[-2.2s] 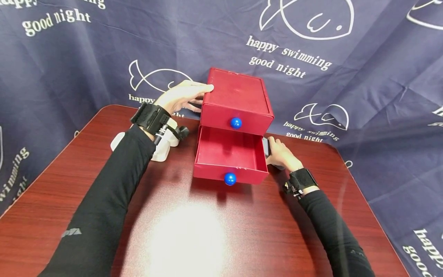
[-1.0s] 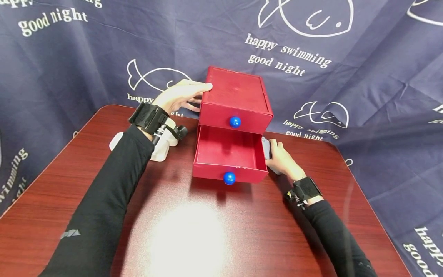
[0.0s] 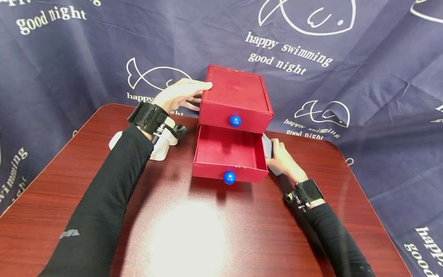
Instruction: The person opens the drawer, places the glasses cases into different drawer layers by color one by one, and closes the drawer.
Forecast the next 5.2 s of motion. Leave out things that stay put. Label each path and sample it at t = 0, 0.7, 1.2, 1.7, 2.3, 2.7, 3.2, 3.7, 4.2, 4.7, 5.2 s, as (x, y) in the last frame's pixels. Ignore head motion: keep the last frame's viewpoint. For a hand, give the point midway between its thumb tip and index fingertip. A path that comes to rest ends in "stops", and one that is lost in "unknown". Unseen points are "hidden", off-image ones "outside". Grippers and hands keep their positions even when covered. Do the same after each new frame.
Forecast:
gray glasses case: (269, 150) (270, 149) (271, 147) (280, 135) (292, 106) (276, 95) (249, 105) (232, 122) (229, 133) (228, 141) (229, 145)
right hand: (264, 151) (265, 150) (266, 146) (277, 132) (290, 104) (274, 96) (249, 108) (231, 124) (224, 135) (223, 144) (227, 147)

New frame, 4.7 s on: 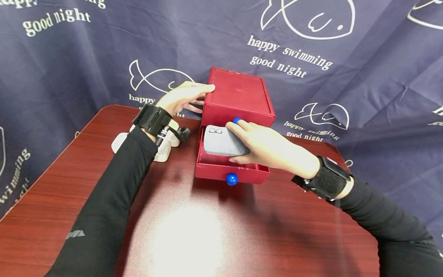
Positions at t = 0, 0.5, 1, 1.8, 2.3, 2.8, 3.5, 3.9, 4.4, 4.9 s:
right hand: (226, 145) (230, 148) (230, 151) (223, 153) (219, 151) stops

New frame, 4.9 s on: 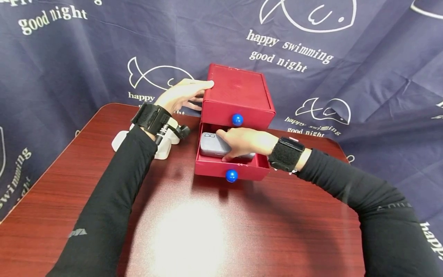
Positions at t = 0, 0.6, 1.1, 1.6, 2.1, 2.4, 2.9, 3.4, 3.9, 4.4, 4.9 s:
red drawer with blue knob: (232, 161) (232, 161) (232, 161) (232, 161) (232, 161) (230, 159) (231, 160) (232, 159) (233, 156) (233, 152) (230, 143)
right hand: (219, 151) (224, 150) (222, 152) (222, 169) (221, 177) (220, 177) (225, 177) (222, 176) (223, 170) (223, 164) (224, 152)

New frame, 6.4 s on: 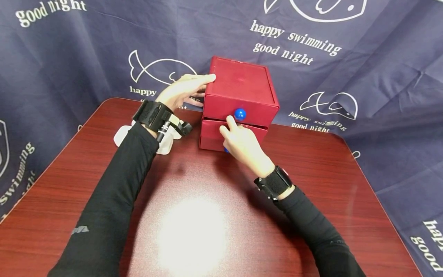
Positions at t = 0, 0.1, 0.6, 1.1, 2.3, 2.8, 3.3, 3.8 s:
right hand: (225, 133) (225, 133) (225, 131) (224, 132) (223, 144) (226, 138) (227, 143) (221, 156)

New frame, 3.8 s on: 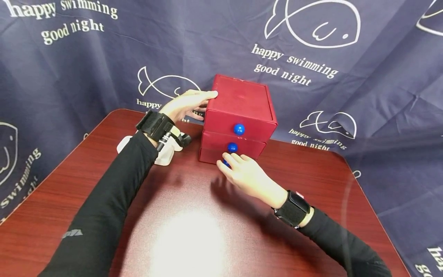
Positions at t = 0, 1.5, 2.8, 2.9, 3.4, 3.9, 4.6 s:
red drawer with blue knob: (227, 157) (227, 159) (226, 169) (226, 170) (225, 175) (226, 177) (227, 181)
right hand: (219, 168) (217, 162) (213, 189) (213, 192) (212, 199) (213, 202) (210, 206)

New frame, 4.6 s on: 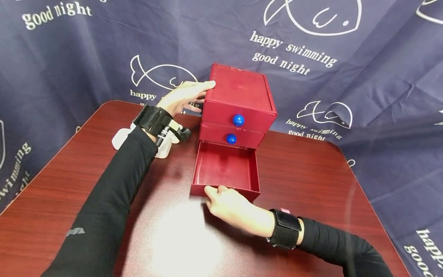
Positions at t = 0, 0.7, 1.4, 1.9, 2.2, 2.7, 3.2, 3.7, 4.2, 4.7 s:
right hand: (210, 199) (211, 200) (274, 81) (267, 94) stops

